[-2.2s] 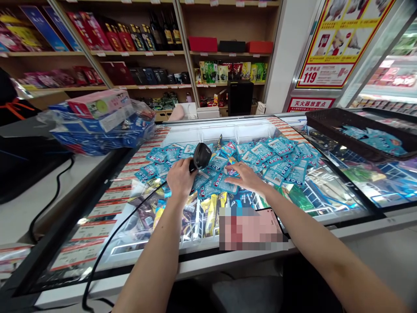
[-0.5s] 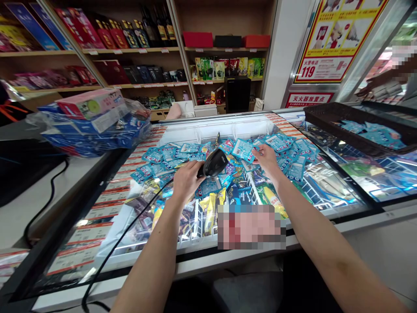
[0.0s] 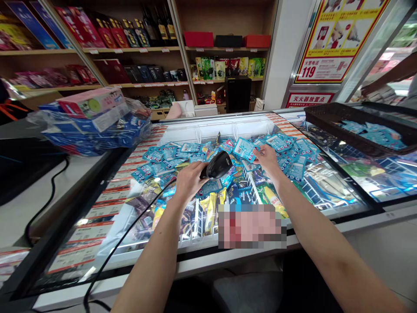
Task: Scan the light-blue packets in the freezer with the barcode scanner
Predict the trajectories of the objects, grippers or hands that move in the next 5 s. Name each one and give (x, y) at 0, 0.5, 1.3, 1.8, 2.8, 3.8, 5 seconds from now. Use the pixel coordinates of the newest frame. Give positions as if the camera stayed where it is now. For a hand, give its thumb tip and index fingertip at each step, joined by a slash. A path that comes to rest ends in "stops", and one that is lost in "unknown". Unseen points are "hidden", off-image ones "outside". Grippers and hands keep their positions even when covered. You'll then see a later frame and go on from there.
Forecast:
black barcode scanner: (217, 165) (218, 166) (210, 161) (209, 160) (188, 155) (193, 154) (214, 164)
light-blue packet: (245, 150) (245, 150) (263, 140) (276, 139) hidden hidden hidden
light-blue packet: hidden hidden hidden hidden (225, 166) (227, 161) (238, 150)
left hand: (209, 176)/(209, 166) (209, 177)/(210, 167) (203, 172)/(203, 163) (203, 171)/(201, 161) (186, 166)/(181, 159) (190, 167)/(186, 159) (207, 175)/(207, 166)
right hand: (252, 150)/(256, 149) (252, 151)/(255, 149) (270, 142)/(273, 138) (274, 143)/(281, 137) (230, 170)/(223, 157) (232, 167)/(235, 160) (248, 153)/(248, 148)

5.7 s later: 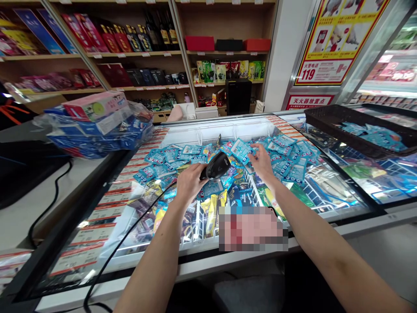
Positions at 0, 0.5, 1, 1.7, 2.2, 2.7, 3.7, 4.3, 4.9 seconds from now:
black barcode scanner: (217, 166) (216, 166) (206, 159) (196, 160) (191, 158) (191, 158) (196, 159) (210, 167) (213, 169)
light-blue packet: (242, 150) (263, 145) (262, 146) (261, 144) hidden hidden hidden hidden hidden
light-blue packet: hidden hidden hidden hidden (217, 170) (224, 173) (234, 173) (241, 153) (239, 154)
left hand: (209, 177)/(208, 167) (207, 175)/(207, 166) (199, 171)/(198, 162) (190, 172)/(189, 162) (187, 170)/(184, 161) (187, 170)/(183, 162) (190, 172)/(188, 162) (201, 178)/(201, 168) (204, 180)/(205, 169)
right hand: (250, 154)/(251, 147) (263, 147)/(265, 142) (261, 149)/(263, 142) (265, 149)/(265, 143) (245, 158)/(239, 151) (231, 175)/(227, 174) (234, 169)/(236, 161) (248, 154)/(252, 151) (246, 154)/(251, 152)

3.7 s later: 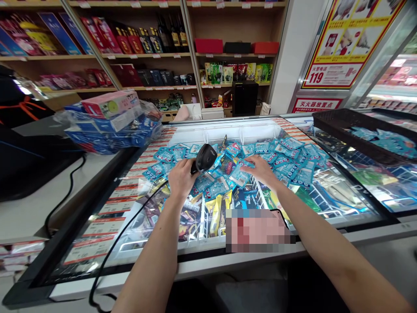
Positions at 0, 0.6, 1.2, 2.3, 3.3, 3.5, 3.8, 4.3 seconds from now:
black barcode scanner: (205, 158) (217, 167) (221, 168) (221, 168) (213, 164) stops
light-blue packet: (240, 173) (248, 154) (246, 154) (246, 154) (285, 141) (280, 144) (278, 146) (275, 146)
left hand: (198, 170)/(197, 161) (209, 176)/(209, 167) (211, 179)/(212, 167) (212, 178)/(213, 168) (207, 174)/(206, 164) stops
right hand: (241, 169)/(243, 161) (256, 154)/(260, 152) (253, 155)/(258, 153) (254, 154)/(258, 152) (287, 147)/(296, 139) (283, 148)/(292, 141) (280, 148)/(288, 142) (274, 150)/(277, 144)

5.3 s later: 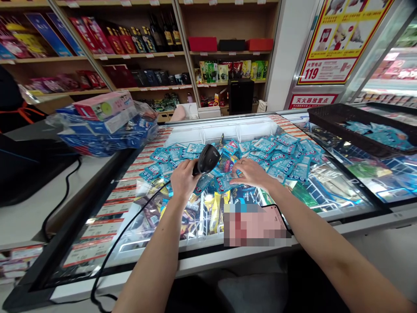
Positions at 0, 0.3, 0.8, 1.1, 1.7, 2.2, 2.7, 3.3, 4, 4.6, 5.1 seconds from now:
black barcode scanner: (207, 160) (209, 161) (212, 163) (218, 165) (224, 160) (225, 162) (225, 162) (214, 157) (206, 159) (193, 162) (200, 163)
light-blue packet: (225, 182) (231, 175) (250, 156) (250, 151) (250, 146) (248, 148) (249, 148) (258, 148) (258, 147) hidden hidden
left hand: (202, 171)/(199, 162) (202, 172)/(201, 162) (206, 173)/(204, 164) (211, 174)/(210, 166) (219, 172)/(217, 164) (218, 173)/(217, 164) (217, 173)/(216, 164) (207, 169)/(205, 160) (201, 170)/(198, 161) (189, 174)/(186, 164) (194, 175)/(192, 165)
right hand: (231, 185)/(231, 175) (233, 184)/(227, 167) (249, 151)/(256, 156) (255, 149)/(259, 152) (256, 149)/(260, 149) (253, 151)/(260, 151) (255, 150)/(260, 146) (260, 151)/(264, 143) (244, 160)/(243, 153) (224, 192)/(212, 185) (230, 179)/(227, 178)

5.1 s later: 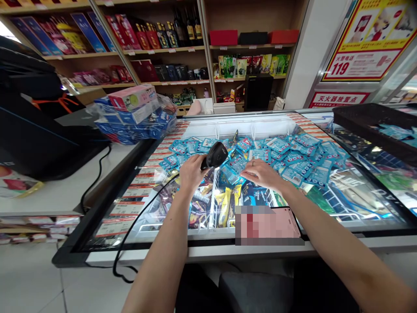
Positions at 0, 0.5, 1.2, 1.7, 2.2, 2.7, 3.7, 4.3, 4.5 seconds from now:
black barcode scanner: (216, 156) (220, 158) (228, 161) (232, 164) (232, 162) (232, 164) (229, 162) stops
light-blue packet: (238, 168) (242, 165) (252, 154) (254, 150) (253, 152) (261, 147) (267, 148) stops
left hand: (209, 167)/(208, 158) (212, 168)/(212, 159) (218, 171)/(219, 161) (222, 173)/(224, 163) (221, 173)/(224, 162) (222, 173)/(225, 163) (221, 171)/(222, 161) stops
right hand: (244, 175)/(241, 174) (245, 171)/(241, 161) (260, 153)/(264, 149) (262, 152)/(267, 148) (260, 152)/(265, 149) (267, 152)/(267, 143) (255, 163)/(254, 157) (260, 160)/(255, 158) (261, 159)/(256, 158)

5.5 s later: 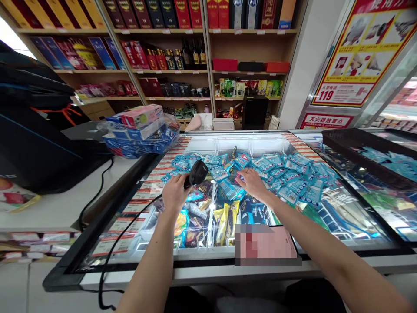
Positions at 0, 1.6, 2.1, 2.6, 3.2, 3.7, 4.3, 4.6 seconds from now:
black barcode scanner: (197, 174) (214, 180) (216, 180) (217, 181) (215, 181) (212, 180) (195, 172) (193, 173)
light-blue packet: (236, 178) (235, 167) hidden hidden (253, 167) (252, 168) hidden hidden
left hand: (192, 184)/(191, 175) (205, 189)/(206, 180) (208, 190)/(208, 180) (208, 191)/(210, 181) (207, 191)/(208, 182) (203, 190)/(204, 180) (189, 185)/(187, 176) (187, 185)/(185, 176)

